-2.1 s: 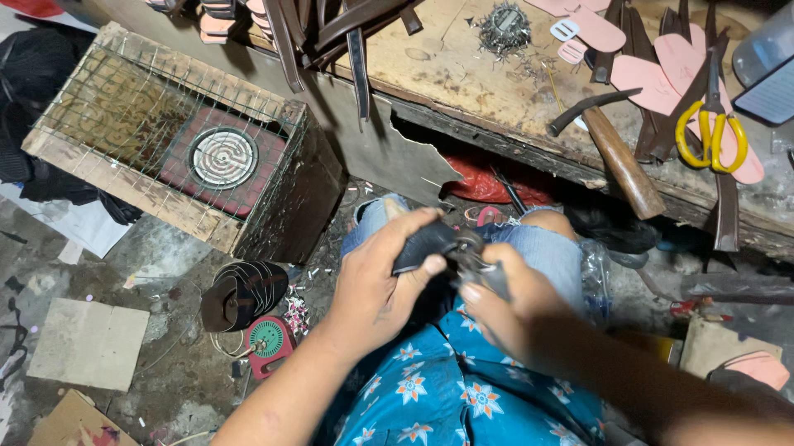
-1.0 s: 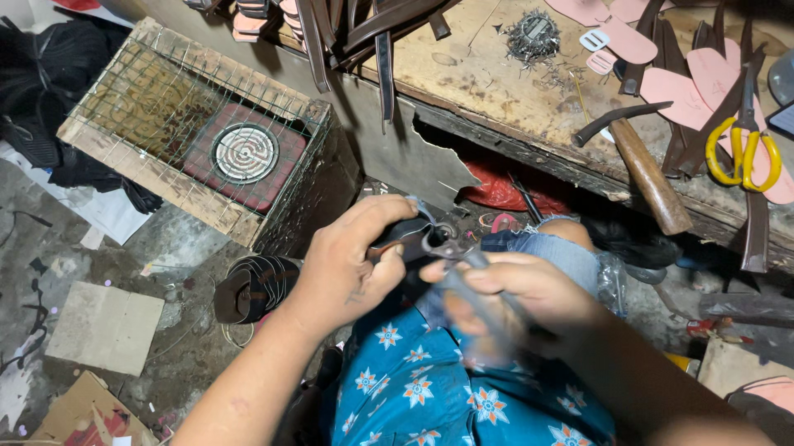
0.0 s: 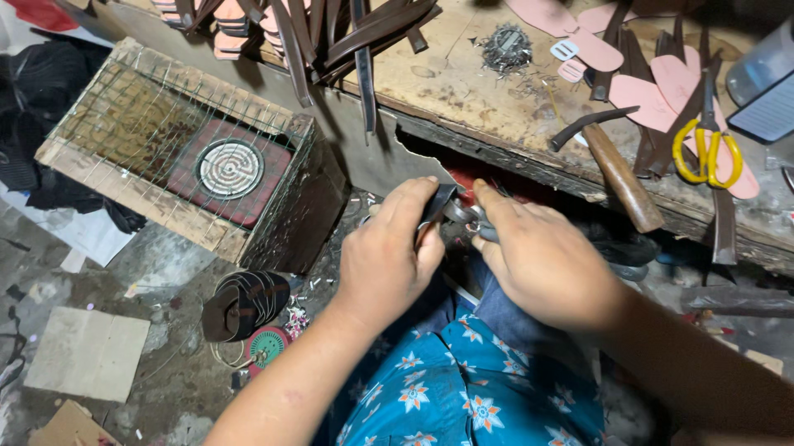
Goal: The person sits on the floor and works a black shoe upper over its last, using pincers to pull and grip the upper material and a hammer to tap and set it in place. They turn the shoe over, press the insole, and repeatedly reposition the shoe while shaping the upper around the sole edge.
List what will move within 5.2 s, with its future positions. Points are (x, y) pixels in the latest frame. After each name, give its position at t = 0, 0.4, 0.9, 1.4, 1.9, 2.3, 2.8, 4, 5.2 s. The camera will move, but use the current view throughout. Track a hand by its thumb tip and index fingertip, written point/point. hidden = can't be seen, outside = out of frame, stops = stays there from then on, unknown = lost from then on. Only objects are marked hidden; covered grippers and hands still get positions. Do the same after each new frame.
black shoe on a last with pink insole: (434, 217) (440, 211) (406, 222) (437, 237) (425, 235) (432, 240) (425, 243) (445, 246) (450, 257)
pincers with grey handles: (479, 223) (477, 226) (435, 233) (476, 245) (449, 243) (470, 242) (456, 247) (479, 255) (474, 265)
left hand: (431, 232)/(430, 182) (444, 219)/(440, 168) (388, 204)/(397, 184) (437, 226)/(438, 200) (419, 216)/(421, 197) (427, 228)/(429, 204) (424, 224)/(425, 209) (456, 220)/(457, 210) (453, 240)/(454, 232)
right hand: (479, 244)/(484, 184) (482, 247)/(489, 208) (430, 253)/(443, 212) (488, 267)/(492, 235) (464, 275)/(471, 245) (476, 261)/(472, 247) (456, 272)/(454, 238) (489, 277)/(496, 248) (479, 277)/(489, 252)

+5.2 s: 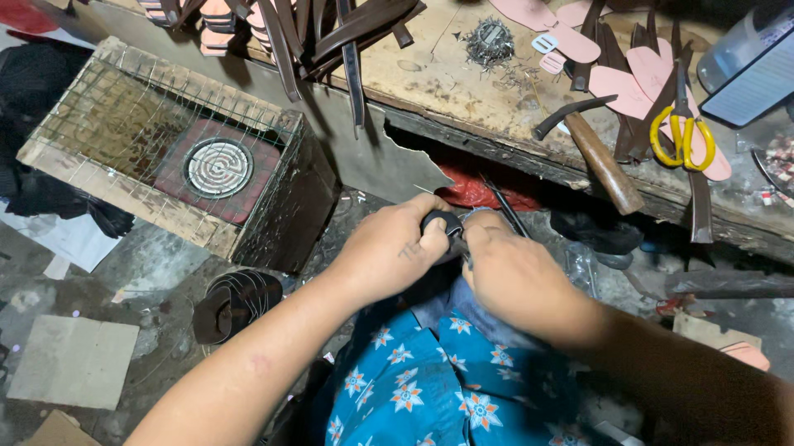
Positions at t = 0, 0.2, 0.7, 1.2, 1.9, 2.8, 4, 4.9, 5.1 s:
black shoe on a last with pink insole: (440, 242) (445, 249) (445, 250) (450, 245) (444, 239) (438, 237) (429, 241) (420, 239) (417, 237)
pincers with grey handles: (464, 251) (479, 260) (472, 264) (474, 268) (458, 271) (448, 272) (437, 277) (426, 272) (416, 270)
left hand: (442, 225)/(443, 218) (446, 244)/(447, 223) (440, 245)/(442, 225) (443, 250)/(439, 232) (442, 244)/(438, 228) (433, 246)/(421, 228) (417, 257)/(398, 249) (402, 252)/(378, 243) (399, 246)/(379, 240)
right hand: (469, 262)/(478, 238) (472, 278)/(479, 260) (464, 283)/(470, 271) (466, 281)/(483, 273) (453, 278)/(468, 264) (440, 279)/(458, 271) (428, 288)/(450, 290) (407, 278)/(418, 278) (409, 279)/(429, 273)

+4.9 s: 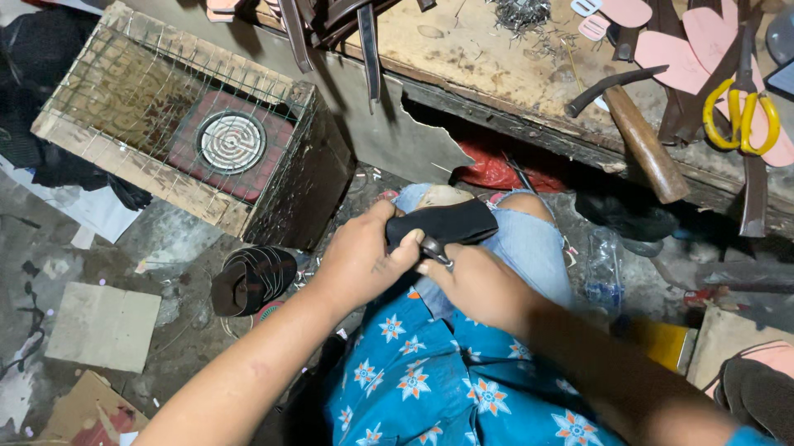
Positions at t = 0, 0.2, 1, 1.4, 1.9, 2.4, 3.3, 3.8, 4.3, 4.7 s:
black shoe on a last with pink insole: (437, 225) (434, 223) (436, 225) (432, 221) (434, 222) (433, 220) (438, 224) (438, 242) (443, 252) (442, 256)
pincers with grey handles: (442, 258) (431, 255) (435, 262) (434, 268) (444, 285) (424, 256) (513, 91) (524, 87) stops
cobbler's hammer with wooden handle: (636, 133) (636, 133) (636, 133) (636, 133) (636, 133) (636, 133) (636, 133) (630, 126) (527, 197) (496, 197)
left hand: (418, 239)/(393, 229) (415, 233)/(394, 225) (418, 237)/(394, 220) (411, 227)/(381, 212) (417, 230)/(387, 213) (417, 225)/(377, 207) (422, 227)/(399, 176) (423, 184)/(426, 168) (420, 212)/(431, 184) (422, 216)/(436, 189)
right hand: (422, 266)/(434, 266) (424, 266)/(445, 259) (431, 278)/(445, 265) (414, 279)/(414, 278) (431, 275)/(419, 270) (417, 265)/(420, 265) (509, 107)/(519, 63) (609, 154)/(645, 119) (512, 207)/(505, 186) (476, 206)/(480, 211)

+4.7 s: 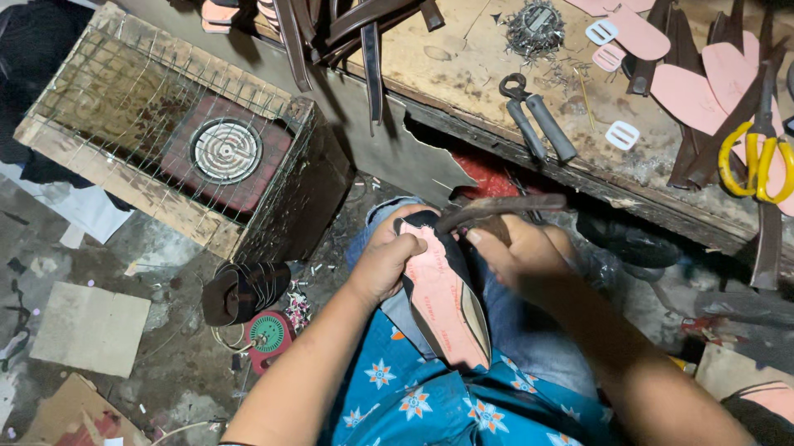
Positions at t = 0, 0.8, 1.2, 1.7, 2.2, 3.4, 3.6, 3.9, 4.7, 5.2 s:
black shoe on a last with pink insole: (440, 289) (451, 291) (451, 293) (432, 265) (440, 266) (448, 251) (436, 250) (422, 246) (391, 267) (381, 269)
cobbler's hammer with wooden handle: (500, 235) (483, 255) (482, 263) (497, 253) (445, 282) (440, 269) (479, 292) (452, 266) (548, 224) (505, 240)
left hand: (421, 246)/(437, 217) (438, 251)/(445, 218) (435, 251)/(443, 217) (399, 272)/(396, 228) (397, 268)/(395, 232) (399, 254)/(398, 226) (399, 251)/(396, 225) (401, 247)/(401, 227) (370, 262)/(365, 219) (370, 263)/(373, 219)
right hand: (479, 238)/(482, 242) (464, 264)/(475, 250) (465, 260)/(464, 249) (505, 280)/(500, 223) (454, 307)/(450, 270) (442, 296)/(458, 278) (444, 315)/(447, 274) (415, 283)/(417, 231) (540, 253)/(534, 210) (502, 260)/(505, 200)

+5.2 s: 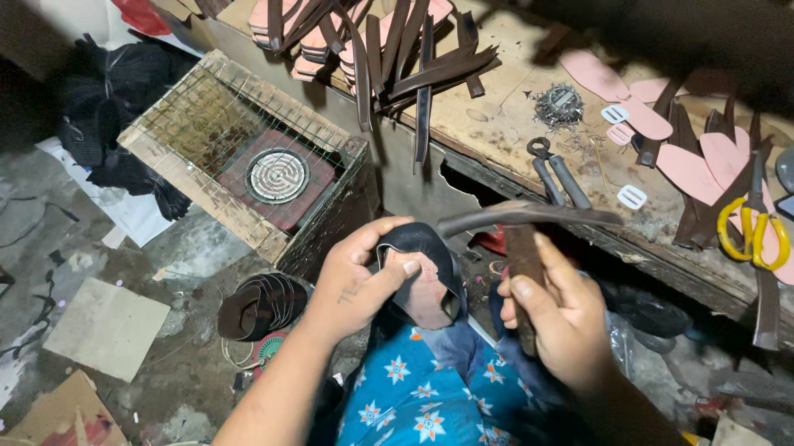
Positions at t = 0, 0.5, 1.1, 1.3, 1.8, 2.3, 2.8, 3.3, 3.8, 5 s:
black shoe on a last with pink insole: (419, 275) (390, 251) (396, 246) (427, 249) (461, 263) (459, 228) (231, 267) (227, 263) (238, 204) (247, 194)
cobbler's hammer with wooden handle: (526, 266) (578, 220) (640, 204) (647, 215) stops
left hand: (412, 267)/(417, 232) (361, 216)/(348, 188) (351, 200)/(364, 194) (392, 209)/(402, 202) (430, 291)/(447, 273) (399, 281)/(389, 251) (215, 320)/(209, 322) (213, 267)/(198, 278) (228, 226)/(217, 233) (233, 227)/(222, 224)
right hand: (522, 284)/(528, 235) (573, 243)/(586, 204) (612, 221)/(631, 208) (502, 258)/(509, 223) (502, 236)/(498, 207) (528, 231)/(528, 228) (537, 260)/(547, 250) (546, 270)/(554, 265) stops

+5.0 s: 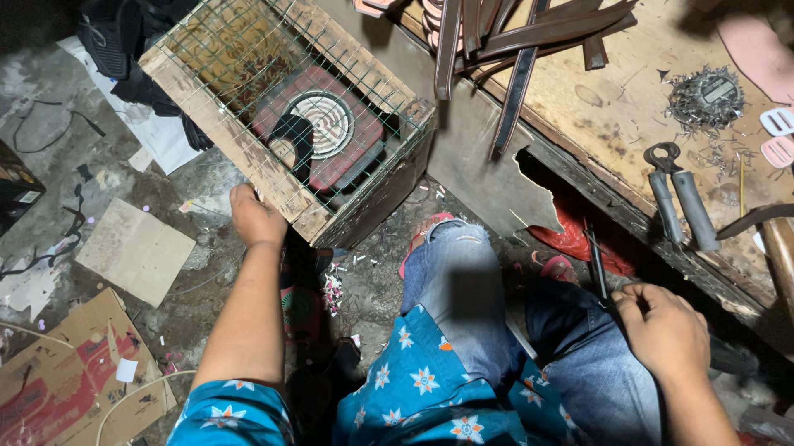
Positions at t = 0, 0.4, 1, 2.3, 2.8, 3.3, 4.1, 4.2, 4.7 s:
black shoe on a last with pink insole: (285, 151) (284, 149) (286, 148) (228, 295) (495, 304) (613, 360) (583, 366) (582, 372) (642, 336)
pincers with grey handles: (677, 198) (677, 198) (677, 198) (668, 181) outside outside outside outside (687, 386)
left hand: (267, 188)/(256, 183) (268, 189)/(259, 184) (283, 181)/(262, 183) (211, 325)/(228, 303) (443, 274)/(459, 272) (598, 393)/(614, 345) (623, 423)/(696, 398) (622, 431)/(692, 405) (674, 361)/(684, 317)
right hand: (619, 296)/(627, 294) (618, 296)/(626, 294) (616, 296)/(625, 295) (641, 227)/(677, 201) outside outside/(757, 417) outside/(632, 429) outside (668, 355)/(665, 357)

